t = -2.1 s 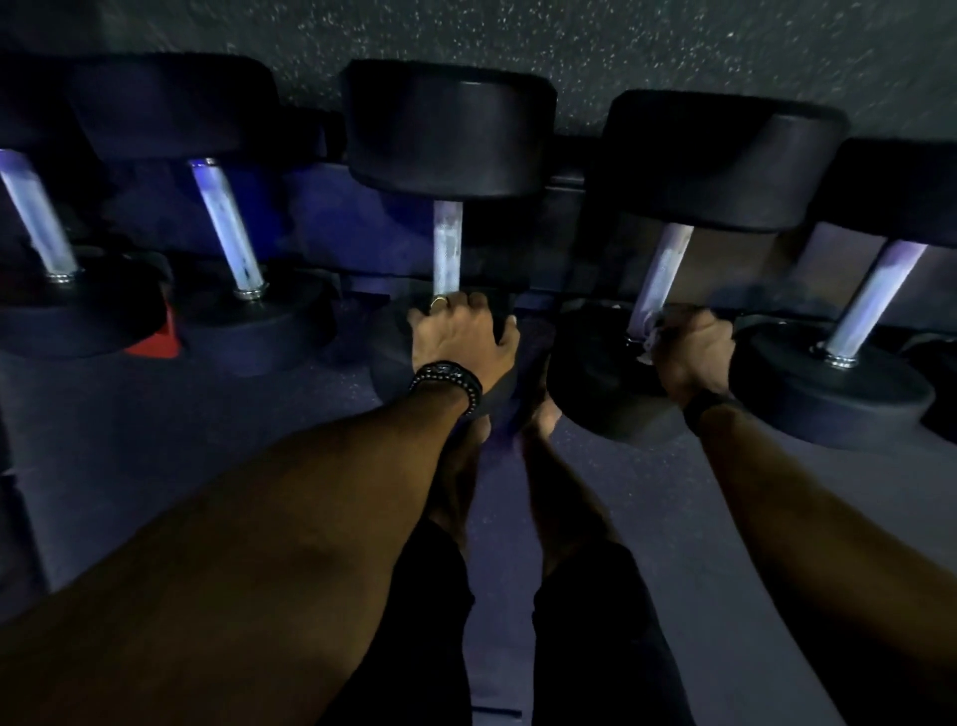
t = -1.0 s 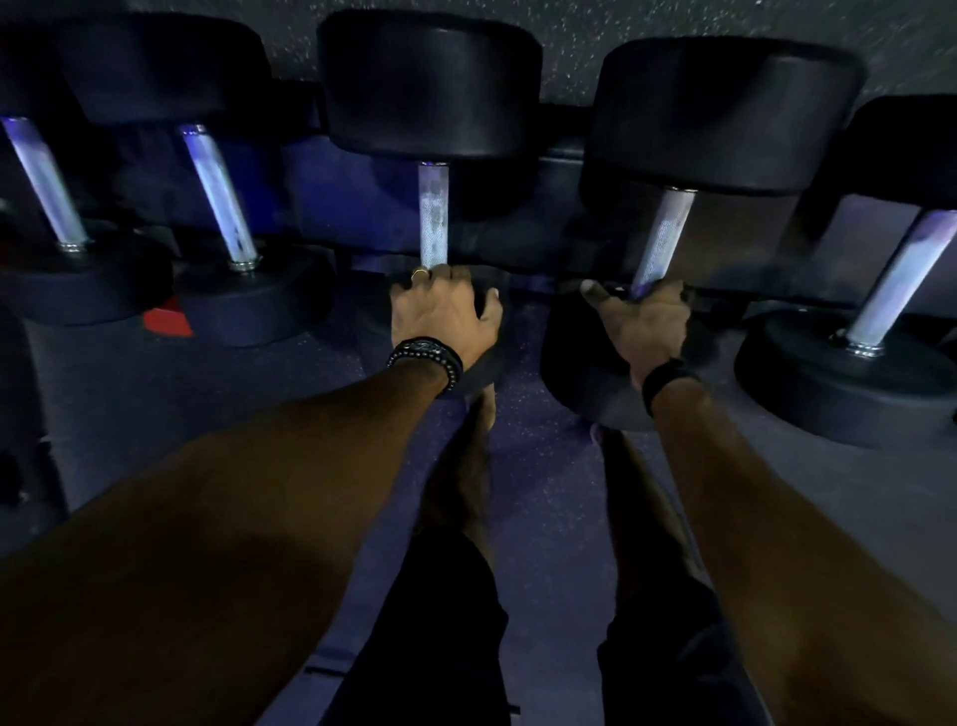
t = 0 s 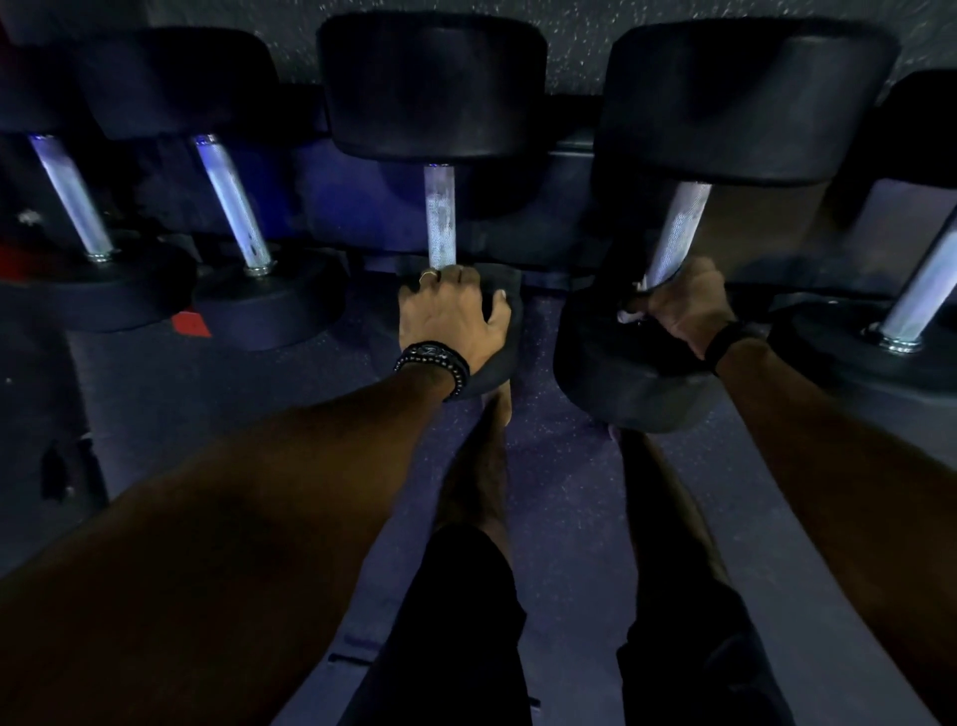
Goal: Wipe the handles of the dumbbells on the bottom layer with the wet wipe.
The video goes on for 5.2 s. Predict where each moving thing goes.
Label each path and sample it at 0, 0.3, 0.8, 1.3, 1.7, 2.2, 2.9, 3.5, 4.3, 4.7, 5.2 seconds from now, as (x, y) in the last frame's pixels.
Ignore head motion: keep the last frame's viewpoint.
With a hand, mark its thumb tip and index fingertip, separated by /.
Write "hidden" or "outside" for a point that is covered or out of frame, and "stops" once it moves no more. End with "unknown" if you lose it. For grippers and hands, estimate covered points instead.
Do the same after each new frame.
white wet wipe: (632, 310) (649, 306) (651, 303) (707, 203) (697, 229) (651, 212) (640, 295) (694, 239) (668, 187) (663, 187) (659, 214)
right hand: (616, 314)/(642, 293) (665, 323)/(680, 318) (650, 299)/(665, 304) (705, 210)/(726, 207) (703, 220)/(717, 211) (649, 212)/(647, 206) (633, 292)/(673, 280) (698, 235)/(709, 229) (675, 220)/(691, 196) (658, 202)/(678, 192) (624, 194)/(658, 193)

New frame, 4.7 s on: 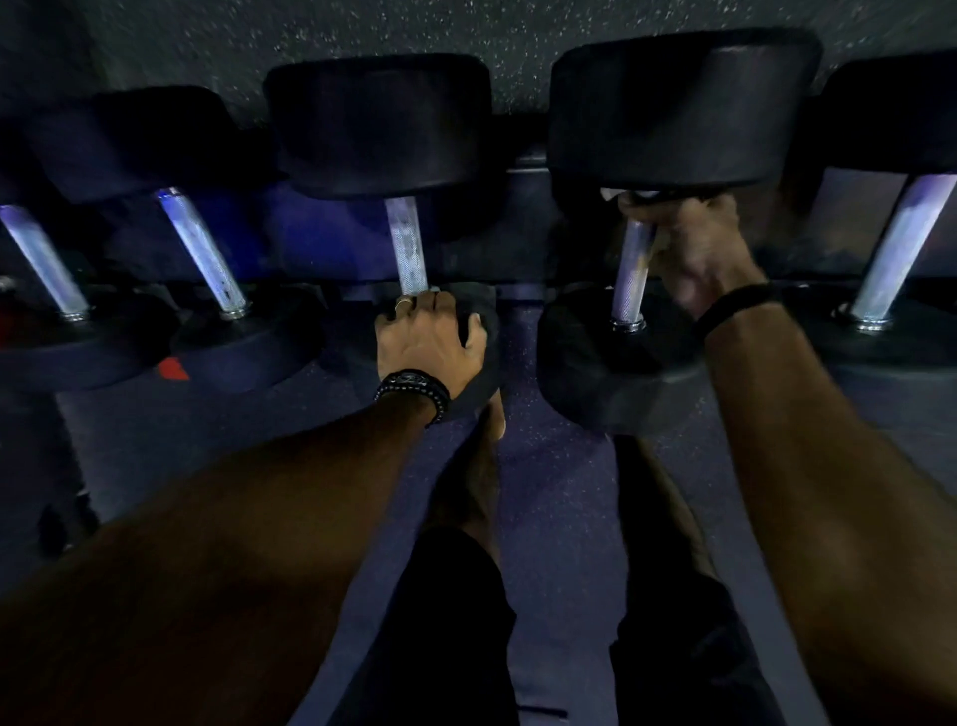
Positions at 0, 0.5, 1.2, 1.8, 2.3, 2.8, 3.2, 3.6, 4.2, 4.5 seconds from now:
white wet wipe: (619, 196) (619, 222) (668, 205) (610, 291) (653, 300) (868, 287) (899, 303) (876, 305) (897, 304) (892, 308)
left hand: (472, 322)/(437, 318) (472, 320)/(436, 309) (471, 323)/(435, 320) (469, 325)/(433, 319) (465, 322)/(433, 314) (666, 339)/(620, 335) (681, 343)/(627, 334) stops
right hand: (615, 212)/(635, 199) (583, 207)/(616, 202) (685, 199)/(702, 199) (624, 299)/(611, 292) (647, 300)/(652, 310) (885, 284)/(881, 295) (896, 293)/(889, 314) (896, 282)/(902, 299) (891, 294)/(888, 298) (873, 305)/(877, 302)

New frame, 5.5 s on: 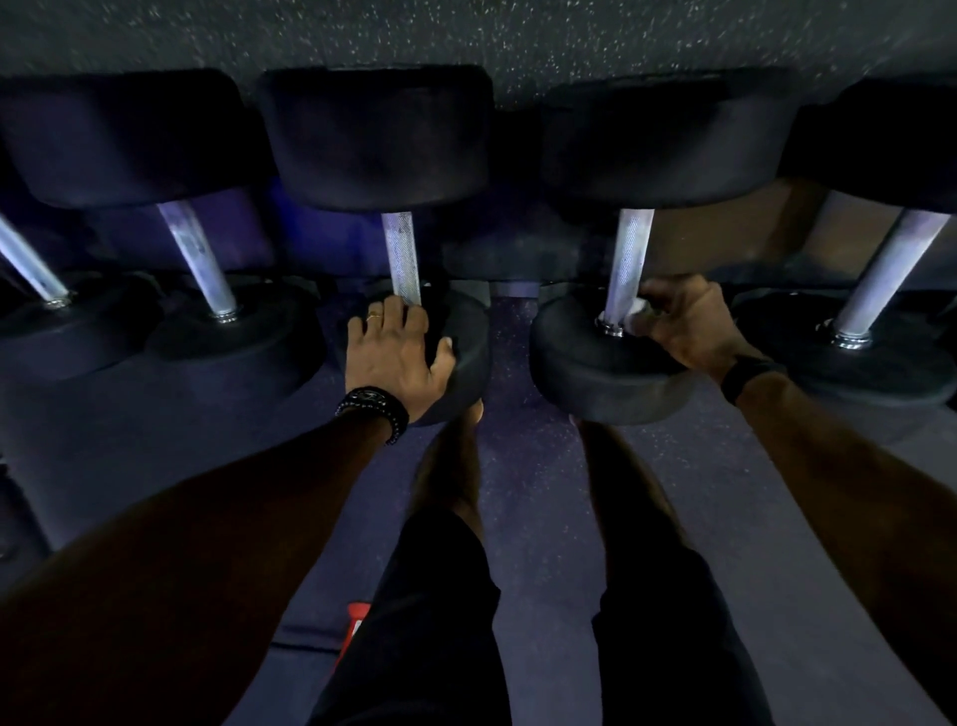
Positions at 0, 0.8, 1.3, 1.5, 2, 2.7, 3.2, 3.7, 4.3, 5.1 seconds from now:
white wet wipe: (637, 314) (673, 221) (654, 232) (636, 285) (602, 241) (613, 292) (628, 251) (648, 231) (605, 235) (616, 225)
right hand: (626, 326)/(623, 311) (673, 224)/(681, 218) (653, 275)/(633, 259) (644, 275)/(621, 266) (595, 234)/(592, 236) (601, 282)/(639, 267) (631, 263)/(655, 248) (650, 230)/(661, 229) (645, 280)/(624, 262) (652, 229)/(653, 216)

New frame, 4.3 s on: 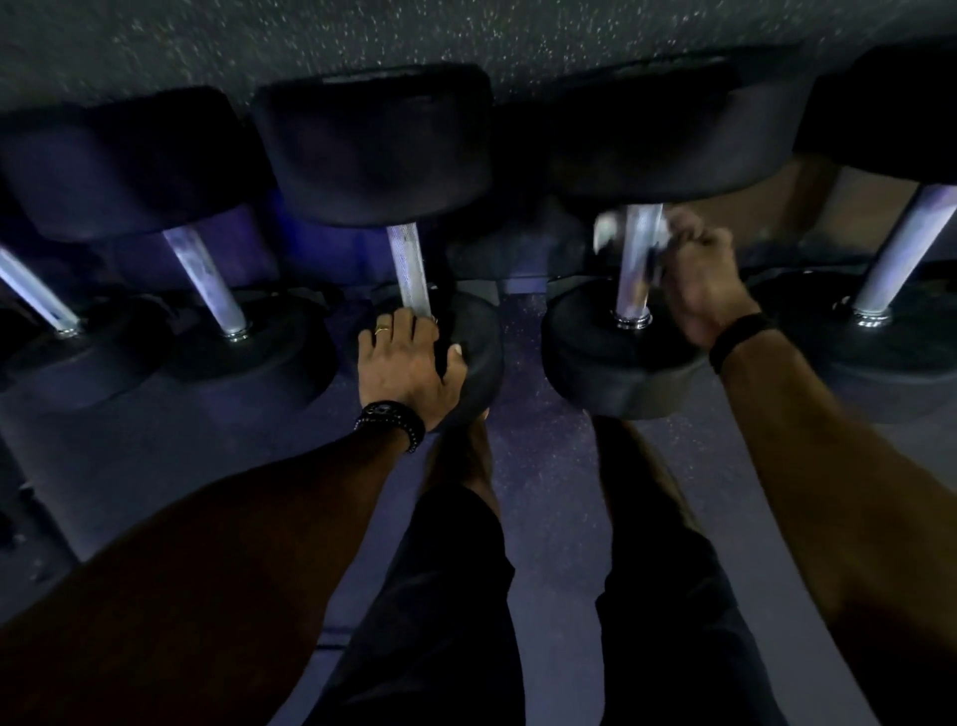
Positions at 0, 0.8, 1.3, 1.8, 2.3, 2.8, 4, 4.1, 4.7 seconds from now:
white wet wipe: (613, 229) (625, 219) (609, 212) (603, 218) (609, 233) (625, 219) (620, 232) (617, 233) (643, 216)
right hand: (656, 271)/(634, 255) (662, 221)/(663, 209) (672, 211)/(676, 207) (664, 215)/(665, 191) (576, 196)/(594, 212) (668, 200)/(667, 218) (585, 196)/(616, 209) (591, 192)/(613, 216) (639, 215)/(630, 225)

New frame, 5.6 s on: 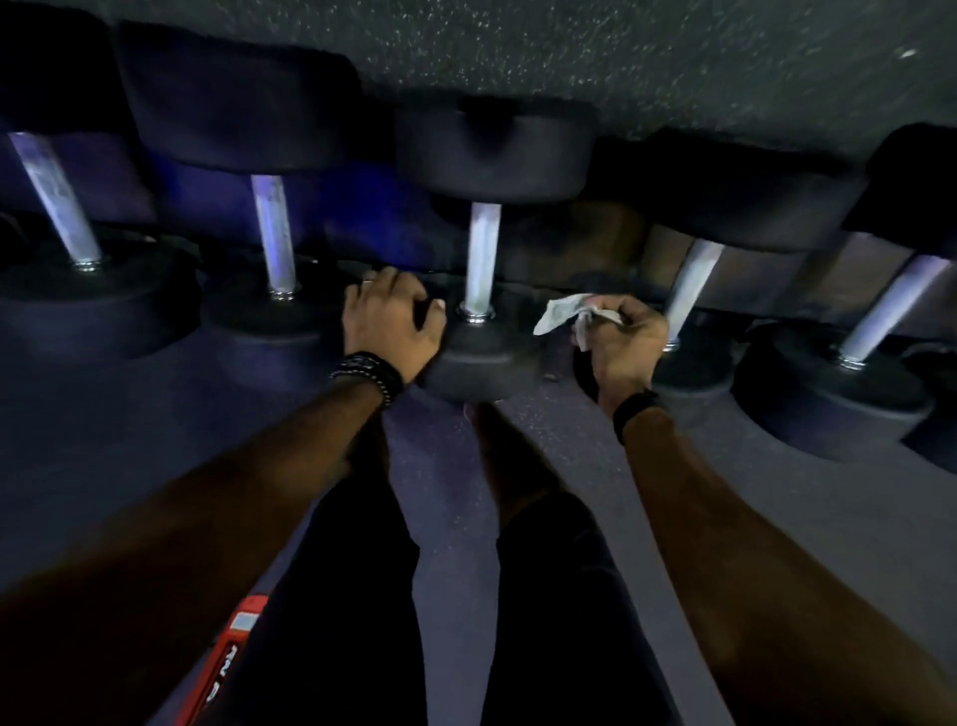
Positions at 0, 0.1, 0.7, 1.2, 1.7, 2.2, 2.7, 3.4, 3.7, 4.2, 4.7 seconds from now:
white wet wipe: (570, 314) (615, 305) (640, 341) (625, 334) (626, 333) (665, 347) (681, 340) (652, 325) (643, 329) (667, 327) (665, 316)
left hand: (443, 307)/(424, 312) (499, 305)/(477, 309) (525, 325)/(498, 310) stops
right hand: (588, 318)/(587, 308) (624, 310)/(625, 307) (657, 360)/(665, 336) (645, 335)/(657, 336) (624, 328)/(663, 324) (673, 329)/(684, 333) (689, 327)/(688, 326) (664, 265)/(649, 292) (628, 301)/(642, 280) (672, 344)/(690, 334) (671, 319)/(675, 320)

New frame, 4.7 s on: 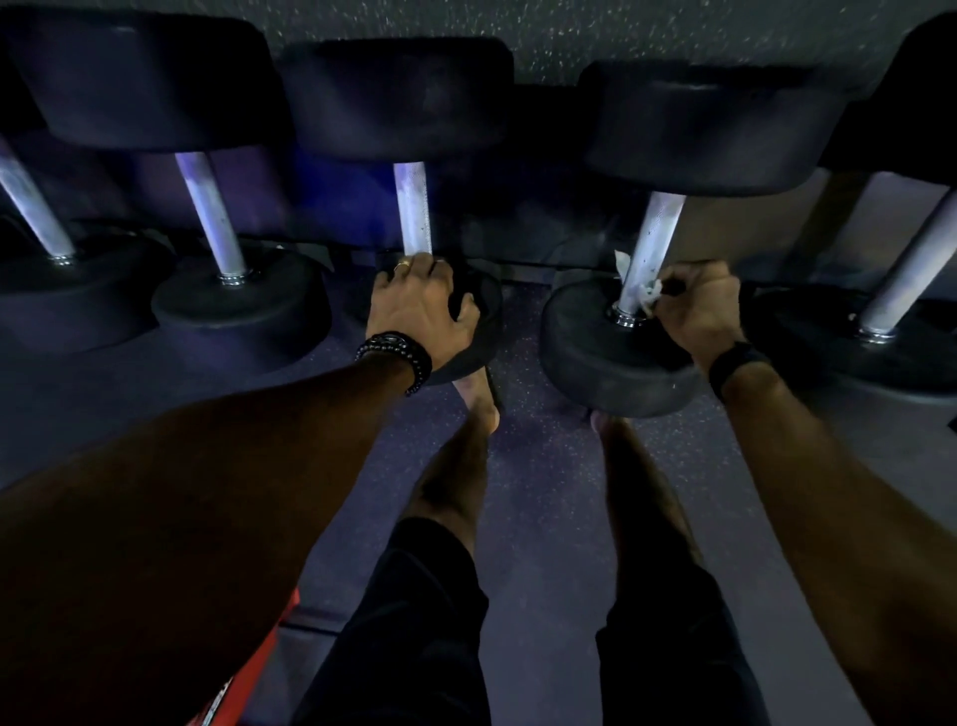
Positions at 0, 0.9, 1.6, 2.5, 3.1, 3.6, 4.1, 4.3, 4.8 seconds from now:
white wet wipe: (640, 287) (644, 291) (631, 221) (615, 244) (620, 278) (673, 217) (649, 206) (641, 259) (684, 209)
right hand: (647, 290)/(652, 292) (644, 289)/(654, 279) (643, 253)/(642, 246) (592, 236)/(611, 254) (618, 262)/(652, 251) (691, 203)/(701, 203) (649, 249)/(646, 239) (651, 274)/(637, 258) (660, 242)/(689, 202)

